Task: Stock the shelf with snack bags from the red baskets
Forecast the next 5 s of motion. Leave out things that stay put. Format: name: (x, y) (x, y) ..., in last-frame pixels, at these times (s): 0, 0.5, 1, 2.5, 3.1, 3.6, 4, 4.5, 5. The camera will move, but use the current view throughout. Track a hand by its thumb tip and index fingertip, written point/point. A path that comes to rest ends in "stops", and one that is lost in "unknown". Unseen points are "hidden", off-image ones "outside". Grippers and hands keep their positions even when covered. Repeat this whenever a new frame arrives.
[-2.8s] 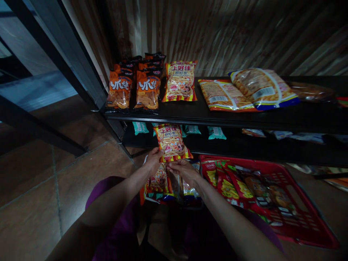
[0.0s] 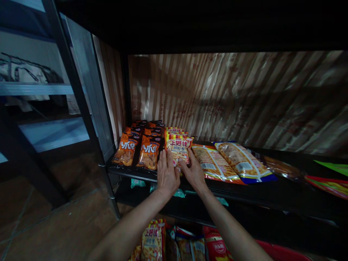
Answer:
left hand: (176, 168)/(169, 152) (177, 164)/(169, 150) (176, 165)/(171, 150) (178, 167)/(173, 154) (168, 255)/(174, 236) outside/(163, 239) (175, 180)/(170, 164) (176, 166)/(168, 152) (175, 160)/(164, 149)
right hand: (181, 159)/(188, 147) (182, 158)/(187, 149) (185, 145)/(192, 140) (186, 157)/(193, 148) (176, 250)/(171, 234) outside/(179, 255) (192, 171)/(196, 159) (187, 156)/(193, 151) (186, 154)/(190, 150)

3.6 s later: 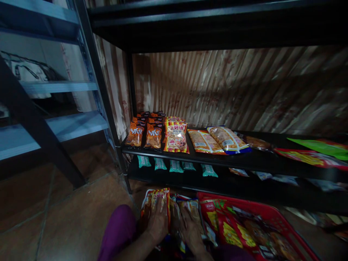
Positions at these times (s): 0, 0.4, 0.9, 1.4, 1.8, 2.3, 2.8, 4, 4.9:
left hand: (165, 209)/(168, 195) (176, 153)/(172, 143) (176, 144)/(169, 135) (175, 140)/(167, 133) (174, 140)/(167, 132) (174, 140)/(167, 133) (176, 142)/(170, 133) (175, 141)/(167, 133) (175, 139)/(166, 133)
right hand: (181, 215)/(180, 206) (188, 145)/(191, 138) (184, 136)/(189, 133) (184, 135)/(187, 134) (183, 135)/(187, 132) (181, 136)/(186, 132) (182, 136)/(186, 132) stops

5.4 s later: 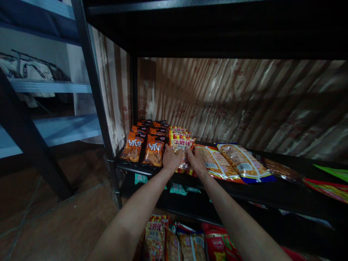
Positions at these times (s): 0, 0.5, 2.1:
left hand: (181, 149)/(167, 144) (181, 143)/(168, 142) (180, 141)/(173, 143)

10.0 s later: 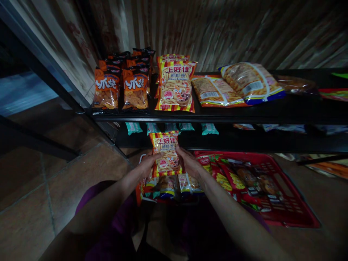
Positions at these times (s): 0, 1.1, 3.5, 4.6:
red and yellow striped prawn cracker bag: (166, 153) (173, 164) (179, 161) (192, 150)
orange and yellow snack bag: (151, 181) (151, 181) (152, 170) (149, 170)
left hand: (164, 154)/(165, 149) (142, 157)/(142, 157) (148, 170)/(152, 161) (164, 188)/(172, 185)
right hand: (175, 147)/(172, 148) (179, 166)/(180, 164) (187, 161)/(185, 158) (202, 154)/(200, 152)

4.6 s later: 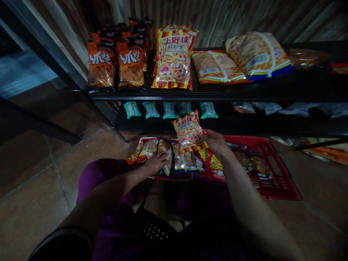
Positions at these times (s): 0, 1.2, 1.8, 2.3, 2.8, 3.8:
red and yellow striped prawn cracker bag: (189, 131) (160, 145) (154, 139) (153, 135) (166, 146) (168, 141)
blue-edged clear snack bag: (185, 158) (185, 155) (189, 150) (193, 150) (188, 156) hidden
blue and yellow edged snack bag: (165, 156) (161, 162) (161, 162) (161, 162) (161, 162) hidden
left hand: (162, 166)/(169, 164) (158, 139)/(154, 134) (150, 133)/(146, 128) (148, 129)/(142, 123) (162, 137)/(156, 128) (163, 123)/(162, 125)
right hand: (199, 134)/(198, 133) (182, 146)/(183, 145) (190, 145)/(192, 138) (196, 147)/(194, 140) unknown

